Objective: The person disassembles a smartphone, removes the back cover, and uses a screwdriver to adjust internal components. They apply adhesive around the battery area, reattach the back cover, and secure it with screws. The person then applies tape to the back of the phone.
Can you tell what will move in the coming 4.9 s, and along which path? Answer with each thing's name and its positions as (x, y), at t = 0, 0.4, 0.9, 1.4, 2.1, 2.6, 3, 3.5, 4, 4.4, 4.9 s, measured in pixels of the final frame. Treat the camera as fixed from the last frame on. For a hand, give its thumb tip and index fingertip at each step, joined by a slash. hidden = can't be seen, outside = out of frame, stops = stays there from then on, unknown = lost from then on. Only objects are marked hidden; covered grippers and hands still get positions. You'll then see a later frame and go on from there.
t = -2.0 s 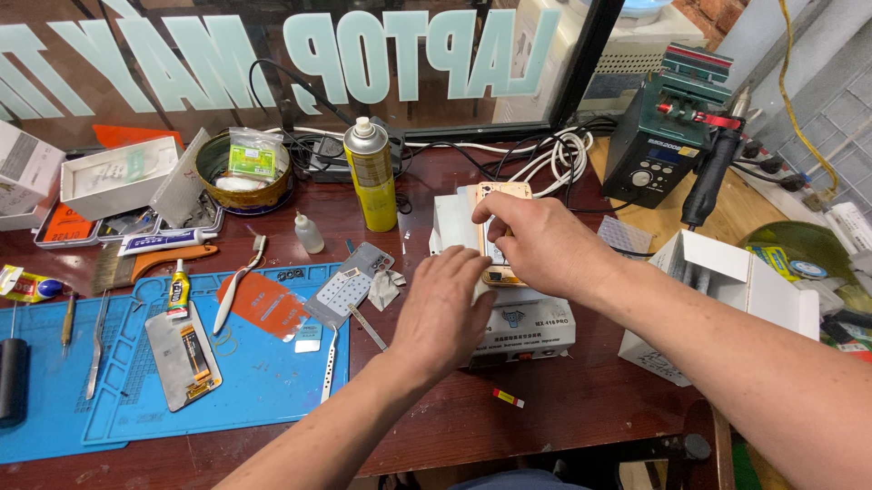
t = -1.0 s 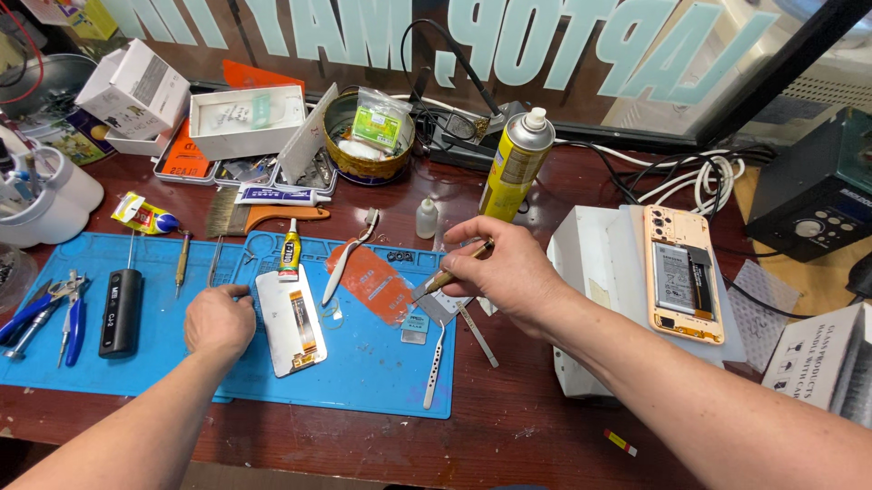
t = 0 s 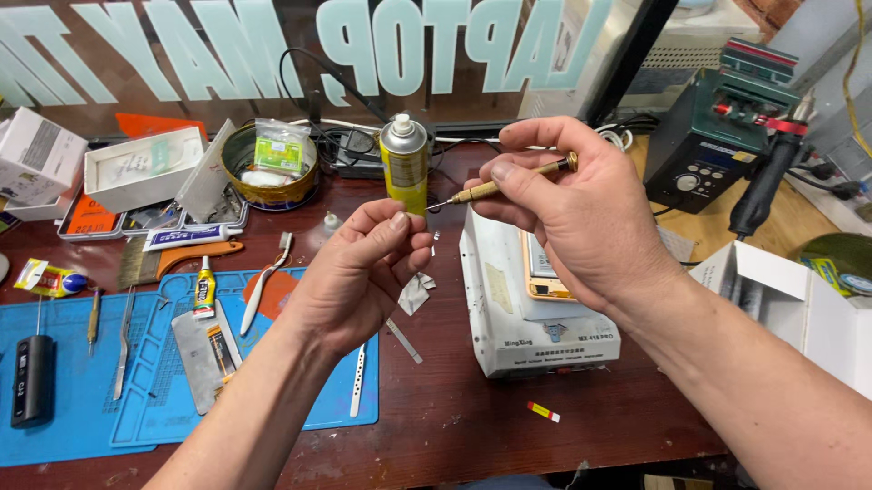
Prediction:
gold precision screwdriver: (504, 182) (565, 198) (639, 203) (645, 239) (697, 213) (690, 221) (685, 221) (669, 227) (668, 228) (684, 224) (687, 226)
left hand: (396, 216)/(399, 209) (457, 222)/(458, 213) (528, 230)/(522, 222) (586, 271)/(591, 257) (555, 246)/(561, 221) (560, 242)/(561, 228) (560, 244)/(561, 228) (565, 253)/(564, 238) (590, 260)/(593, 241) (575, 250)/(583, 237) (575, 251)/(583, 240)
right hand: (507, 166)/(502, 143) (565, 179)/(557, 150) (624, 197)/(620, 169) (639, 232)/(629, 213) (679, 206)/(678, 176) (669, 211)/(666, 182) (665, 213)/(662, 181) (658, 226)/(639, 192) (658, 226)/(644, 197) (671, 216)/(663, 184) (674, 218)/(669, 182)

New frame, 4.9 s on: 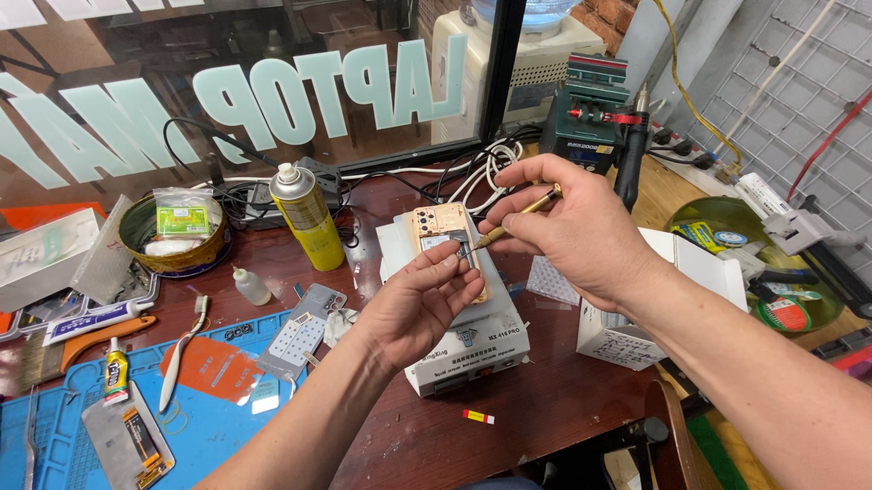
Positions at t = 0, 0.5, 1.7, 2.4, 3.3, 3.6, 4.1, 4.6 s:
gold precision screwdriver: (516, 219) (515, 232) (519, 225) (505, 255) (495, 258) (495, 259) (495, 259) (488, 250)
left hand: (449, 258)/(458, 246) (465, 269)/(471, 256) (450, 269)/(446, 260) (455, 333)/(467, 298) (455, 336)/(467, 298) (452, 335)/(467, 296) (450, 336)/(466, 298) (443, 302)/(434, 280)
right hand: (502, 214)/(498, 185) (501, 229)/(491, 197) (505, 235)/(529, 171) (495, 266)/(501, 212) (487, 273)/(483, 218) (487, 273)/(483, 221) (481, 274)/(483, 225) (471, 259)/(477, 243)

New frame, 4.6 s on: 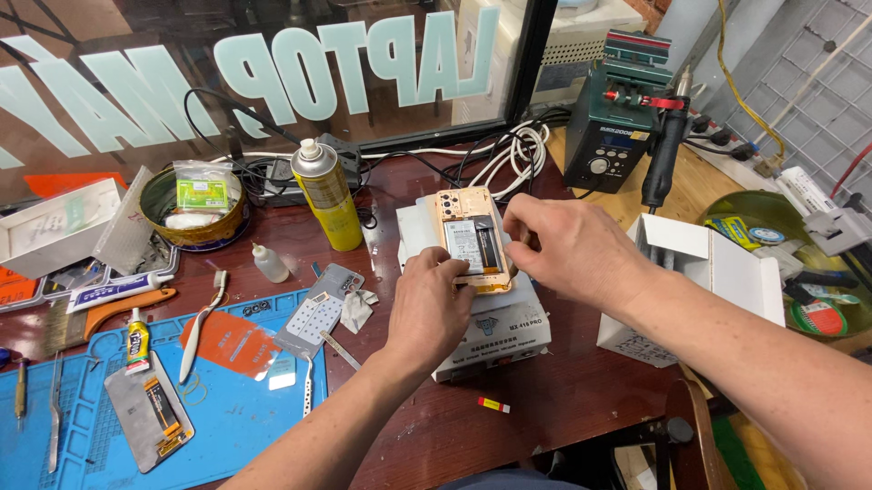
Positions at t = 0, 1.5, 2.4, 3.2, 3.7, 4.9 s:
gold precision screwdriver: (525, 235) hidden hidden (557, 287) hidden hidden
left hand: (472, 288)/(463, 264) (472, 297)/(464, 268) (473, 298)/(466, 272) (509, 329)/(507, 280) (366, 280)/(364, 276) (453, 222)/(442, 226)
right hand: (506, 245)/(513, 228) (511, 256)/(512, 239) (516, 244)/(525, 234) (562, 294)/(562, 287) (533, 295)/(535, 281) (463, 206)/(461, 210)

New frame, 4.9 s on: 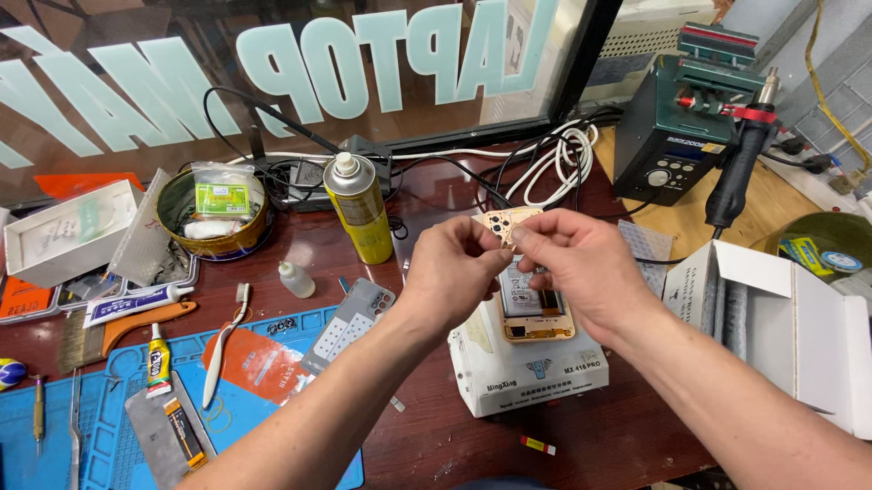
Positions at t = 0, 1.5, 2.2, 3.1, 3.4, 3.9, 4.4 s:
peach smartphone with exposed battery: (529, 279) (502, 260) (478, 271) (524, 256) (511, 280) stops
gray phone back cover: (347, 328) (347, 328) (347, 328) (347, 328) (347, 328) (357, 312) (345, 279)
small SIM tray: (510, 242) (592, 182) (558, 188) hidden hidden hidden hidden
left hand: (510, 253)/(496, 256) (515, 246)/(544, 262) (495, 255)/(532, 287) (561, 295)/(496, 233) (450, 238)/(423, 230) (344, 344)/(323, 316) (325, 302)/(322, 295)
right hand: (524, 236)/(519, 238) (612, 168)/(601, 165) (562, 179)/(559, 173) (570, 222)/(561, 221) (571, 235)/(563, 232) (562, 243)/(559, 240) (556, 187)/(556, 162)

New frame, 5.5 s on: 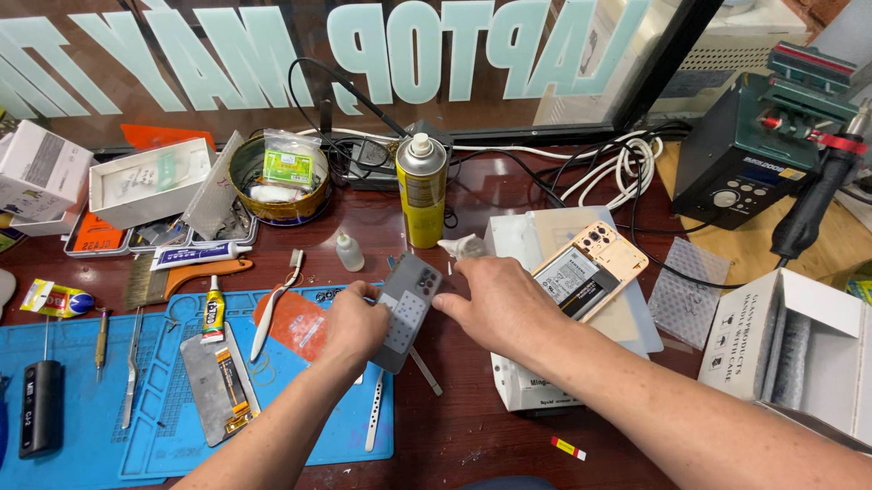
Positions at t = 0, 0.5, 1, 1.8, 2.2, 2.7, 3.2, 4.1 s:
gray phone back cover: (403, 312) (404, 319) (410, 330) stops
yellow glue tube with blue nozzle: (54, 299) (54, 299) (54, 299) (63, 268) (213, 207) (727, 361) (811, 330) (723, 256)
crumpled white wipe: (462, 250) (456, 402) stops
white toothbrush: (275, 302) (275, 302) (279, 279) (271, 307) stops
left hand: (381, 311)/(380, 302) (380, 325)/(379, 312) (277, 291)/(278, 294) (116, 284)/(101, 276) (303, 264)/(310, 227) (579, 345)/(602, 320) (672, 322)/(670, 294) (616, 243)/(604, 271)
right hand: (435, 303)/(458, 277) (452, 310)/(452, 286) (396, 363)/(386, 341) (334, 306)/(339, 295) (394, 189)/(352, 230) (642, 284)/(588, 283) (684, 284)/(679, 245) (646, 255)/(628, 239)

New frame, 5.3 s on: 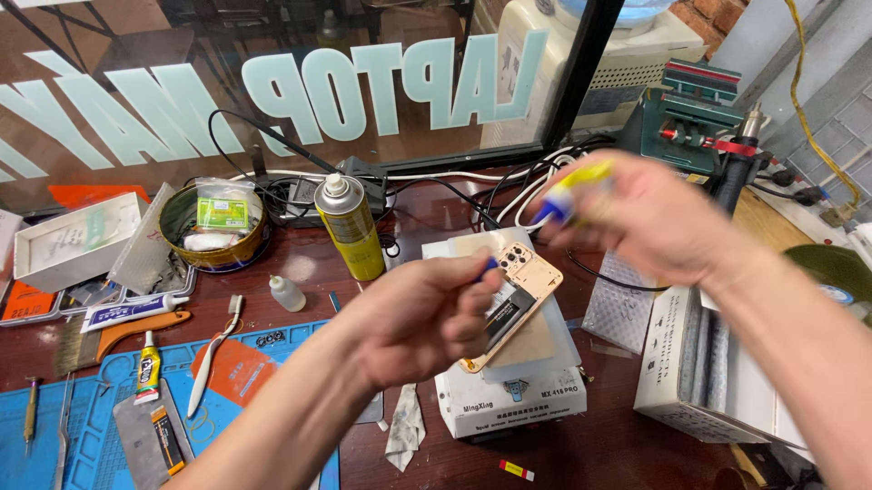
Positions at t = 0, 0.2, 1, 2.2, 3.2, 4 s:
yellow glue tube with blue nozzle: (575, 191) (632, 141) (566, 228) (555, 233) (560, 238) (571, 248)
left hand: (479, 257)/(482, 293) (402, 288)/(409, 308) (462, 267)/(448, 252) (530, 330)/(488, 286) stops
right hand: (579, 195)/(560, 190) (629, 143)/(619, 136) (556, 228)/(556, 231) (542, 236)/(553, 235) (548, 238)/(551, 240) (558, 245)/(559, 248)

